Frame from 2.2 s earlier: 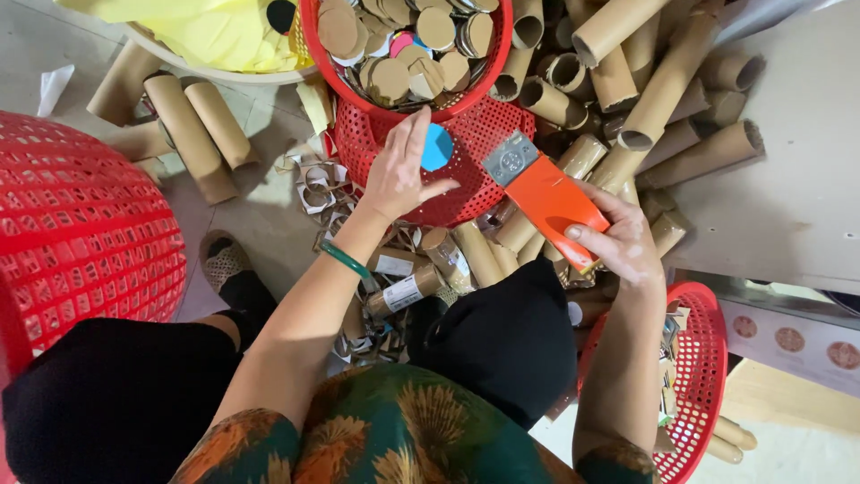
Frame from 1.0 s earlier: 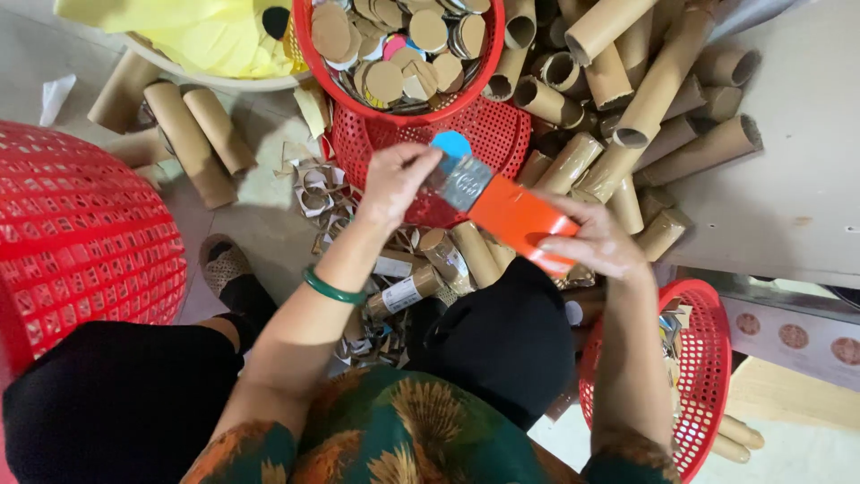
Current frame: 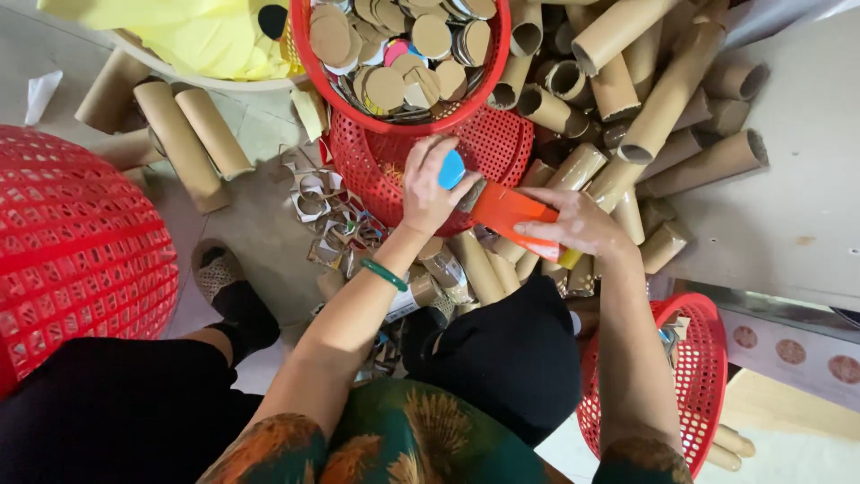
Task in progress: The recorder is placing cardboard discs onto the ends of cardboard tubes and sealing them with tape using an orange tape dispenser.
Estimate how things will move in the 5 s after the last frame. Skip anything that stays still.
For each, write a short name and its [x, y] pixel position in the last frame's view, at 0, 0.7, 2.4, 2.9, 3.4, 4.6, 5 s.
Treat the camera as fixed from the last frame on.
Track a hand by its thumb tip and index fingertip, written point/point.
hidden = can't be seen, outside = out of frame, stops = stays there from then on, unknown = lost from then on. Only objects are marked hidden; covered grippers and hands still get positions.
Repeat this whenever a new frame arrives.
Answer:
orange tape dispenser: [511, 215] [515, 246] hidden hidden hidden [582, 275] [582, 290]
cardboard tube with blue cap: [446, 172] [457, 166] outside outside outside hidden hidden
brown cardboard tube: [113, 90] [113, 90] [113, 90] [17, 32] [136, 107] [495, 215] [520, 219]
long brown cardboard tube: [181, 147] [181, 147] hidden [124, 106] [214, 142] [398, 270] [398, 270]
brown cardboard tube: [126, 149] [126, 149] [126, 149] [126, 149] [61, 127] [322, 288] [322, 288]
left hand: [476, 177]/[452, 138] [465, 187]/[440, 149] [150, 18]/[76, 3] [217, 83]/[179, 84] [235, 155]/[180, 165] [492, 208]/[468, 159] [514, 221]/[495, 177]
right hand: [519, 230]/[524, 190] [517, 270]/[537, 237] unknown

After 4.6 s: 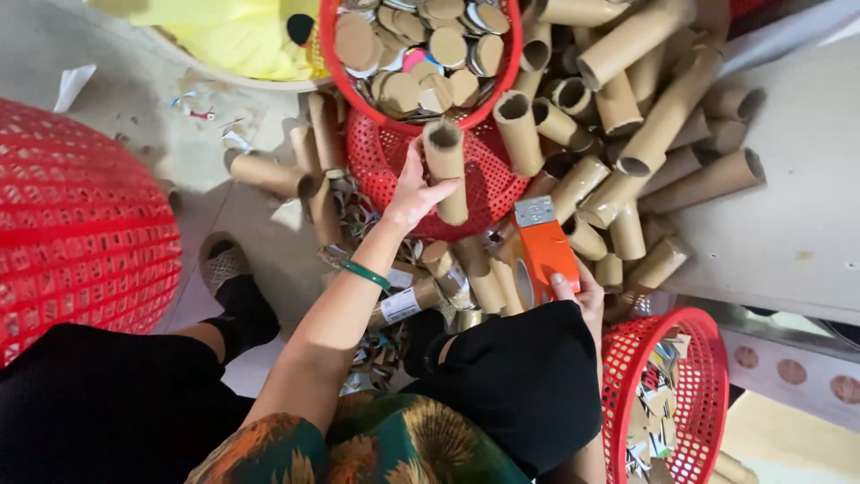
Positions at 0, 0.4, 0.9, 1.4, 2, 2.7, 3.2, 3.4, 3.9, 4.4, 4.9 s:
orange tape dispenser: [544, 255] [542, 269] [537, 264] [543, 250] [546, 268] [535, 258] [499, 250] [530, 248] [504, 210] [501, 217] [540, 231]
brown cardboard tube: [446, 172] [471, 181] [453, 172] [446, 168] [446, 168] [446, 168] [446, 168] [446, 168] [446, 168] [447, 169] [457, 173]
brown cardboard disc: [400, 91] [400, 91] [400, 91] [391, 100] [408, 83] [447, 162] [449, 155] [449, 155] [449, 155] [450, 161] [464, 168]
left hand: [457, 184]/[435, 135] [479, 199]/[458, 150] [468, 190]/[438, 145] [413, 126]/[407, 103] [424, 108]/[402, 61] [447, 185]/[463, 112] [442, 193]/[448, 189] [406, 130]/[409, 134] [422, 145]/[411, 159] [468, 175]/[432, 139] [458, 195]/[457, 136]
right hand: [554, 273]/[558, 251] [546, 295]/[553, 266] [542, 291]/[550, 261] [549, 282]/[555, 254] [549, 296]/[561, 266] [546, 291]/[555, 260] [522, 287]/[524, 239] [545, 280]/[542, 232] [510, 231]/[525, 199] [498, 242]/[515, 203] [548, 254]/[565, 218]

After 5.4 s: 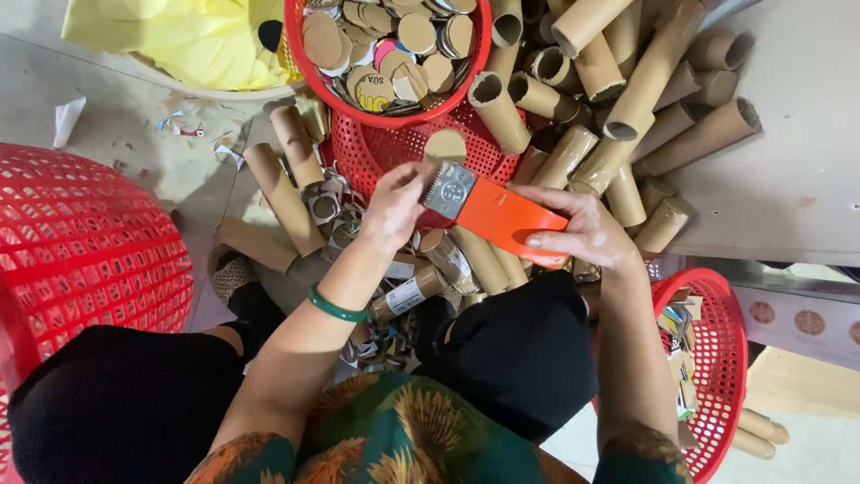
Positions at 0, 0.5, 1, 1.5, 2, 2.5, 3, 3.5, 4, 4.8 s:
orange tape dispenser: [500, 215] [525, 181] [500, 193] [510, 232] [483, 224] [488, 215] [486, 203] [490, 200] [515, 228] [558, 233]
brown cardboard tube: [441, 156] [441, 156] [431, 158] [449, 153] [435, 176] [427, 184] [427, 180] [425, 172] [443, 209] [434, 163]
brown cardboard disc: [445, 148] [445, 148] [433, 152] [456, 147] [448, 159] hidden hidden hidden [470, 167] [439, 154]
left hand: [427, 170]/[436, 165] [398, 136]/[399, 132] [459, 171]/[421, 134] [465, 165]/[436, 115] [430, 173]/[426, 169] [428, 155]/[425, 158] [423, 165]/[420, 150] [431, 200]/[413, 146] [450, 206]/[434, 184] [458, 176]/[431, 138]
right hand: [532, 242]/[519, 193] [532, 201]/[540, 162] [508, 209]/[514, 175] [520, 254]/[521, 226] [503, 247]/[501, 219] [499, 235]/[502, 203] [490, 212]/[504, 190] [503, 217]/[512, 192] [514, 254]/[527, 215] [558, 271]/[586, 224]

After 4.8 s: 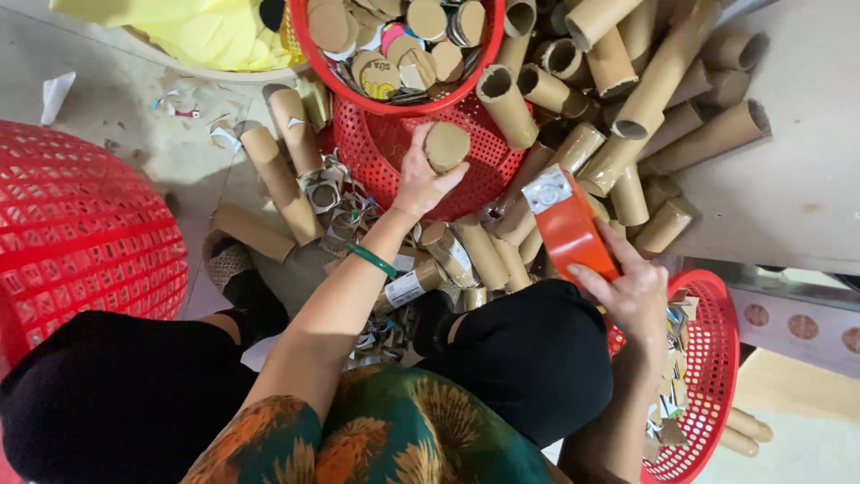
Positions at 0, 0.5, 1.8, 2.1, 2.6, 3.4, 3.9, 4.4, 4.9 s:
orange tape dispenser: [570, 229] [564, 228] [537, 213] [543, 206] [578, 215] [558, 210] [562, 207] [567, 213] [532, 192]
brown cardboard tube: [442, 152] [423, 164] hidden hidden hidden hidden hidden hidden hidden
brown cardboard tube: [294, 130] [294, 130] [293, 128] [297, 121] [451, 135] stops
brown cardboard disc: [447, 142] [417, 152] hidden hidden hidden hidden hidden hidden hidden
brown cardboard disc: hidden hidden hidden hidden [419, 59] [429, 15] [445, 86] [454, 129] [448, 132]
left hand: [467, 166]/[440, 125] [437, 165]/[409, 124] [320, 155]/[282, 152] [313, 128]/[254, 101] [458, 164]/[449, 102] [424, 41]/outside [447, 108]/[412, 33] [452, 159]/[439, 79] [432, 155]/[432, 92]
right hand: [569, 267]/[599, 220] [573, 283]/[610, 217] [545, 246]/[569, 194] [551, 241]/[579, 192] [577, 244]/[614, 200] [562, 246]/[595, 198] [564, 244]/[598, 197] [565, 248]/[601, 202] [554, 240]/[564, 185]

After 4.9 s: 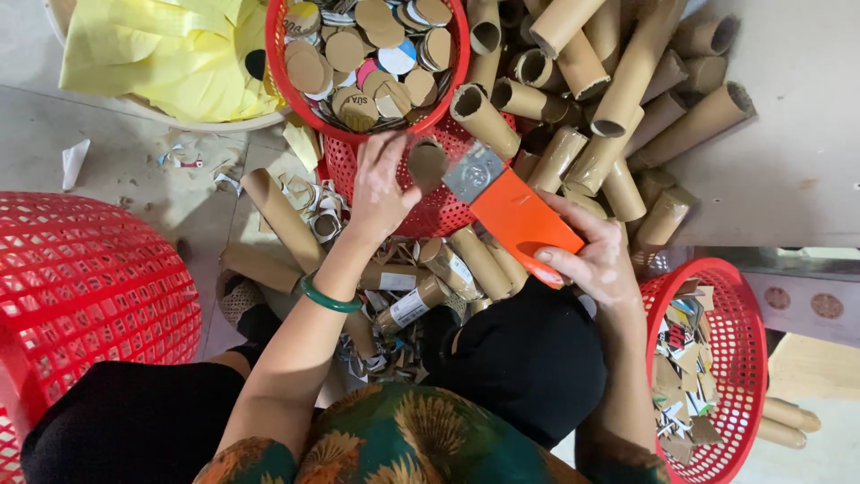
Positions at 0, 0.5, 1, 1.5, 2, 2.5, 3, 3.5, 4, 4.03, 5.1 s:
orange tape dispenser: [512, 211] [542, 226] [516, 224] [501, 227] [516, 198] [494, 205] [513, 204] [505, 222] [584, 212] [578, 207] [505, 203]
left hand: [416, 184]/[406, 127] [432, 185]/[413, 145] [430, 191]/[406, 144] [395, 162]/[400, 162] [391, 147]/[397, 151] [452, 186]/[416, 153] [439, 182]/[423, 137] [425, 175]/[423, 162] [354, 125]/[359, 125] [358, 128]/[362, 128] [452, 175]/[416, 137]
right hand: [539, 256]/[543, 201] [557, 260]/[568, 217] [540, 256]/[543, 211] [532, 261]/[521, 210] [525, 213]/[528, 178] [498, 217]/[504, 184] [514, 229]/[525, 182] [532, 250]/[522, 201] [610, 237]/[592, 184] [603, 231]/[590, 180] [490, 237]/[499, 190]

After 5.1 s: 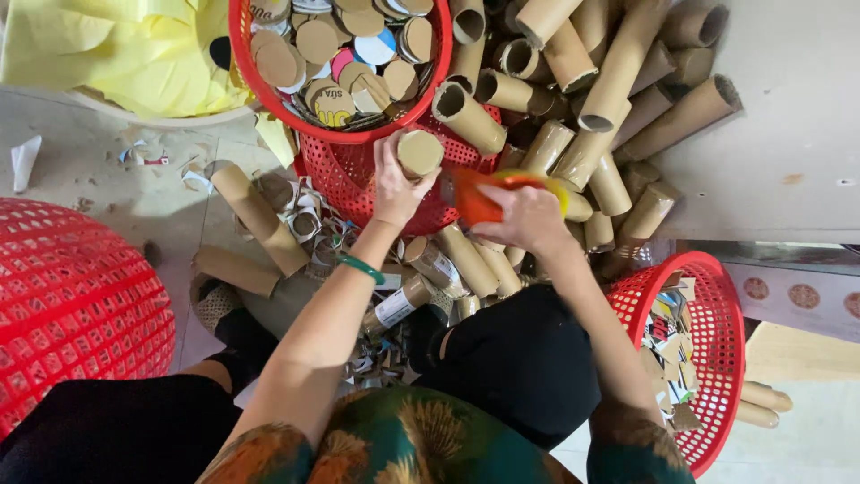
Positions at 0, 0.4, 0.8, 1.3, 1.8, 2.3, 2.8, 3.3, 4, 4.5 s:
orange tape dispenser: [494, 196] [493, 229] [470, 225] [476, 203] [466, 204] [475, 203] [470, 196] [466, 195] [591, 226] [610, 268]
brown cardboard tube: [417, 159] [418, 168] [413, 173] [413, 173] [405, 166] [407, 166] [403, 169] [401, 161] [553, 266] [512, 319]
brown cardboard disc: [419, 151] [430, 152] [434, 148] hidden hidden hidden hidden hidden [536, 163] [442, 155]
left hand: [440, 168]/[403, 128] [431, 190]/[399, 154] [416, 187]/[426, 187] [392, 138]/[401, 145] [396, 161]/[397, 146] [426, 200]/[412, 156] [414, 198]/[390, 156] [408, 191]/[382, 169] [487, 214]/[509, 199] [459, 203]/[477, 175]
right hand: [479, 231]/[488, 182] [499, 250]/[509, 214] [491, 249]/[485, 210] [488, 220]/[493, 187] [464, 209]/[475, 180] [478, 213]/[488, 187] [477, 206]/[487, 180] [479, 211]/[486, 182] [545, 272]/[564, 211] [604, 319]/[641, 251]

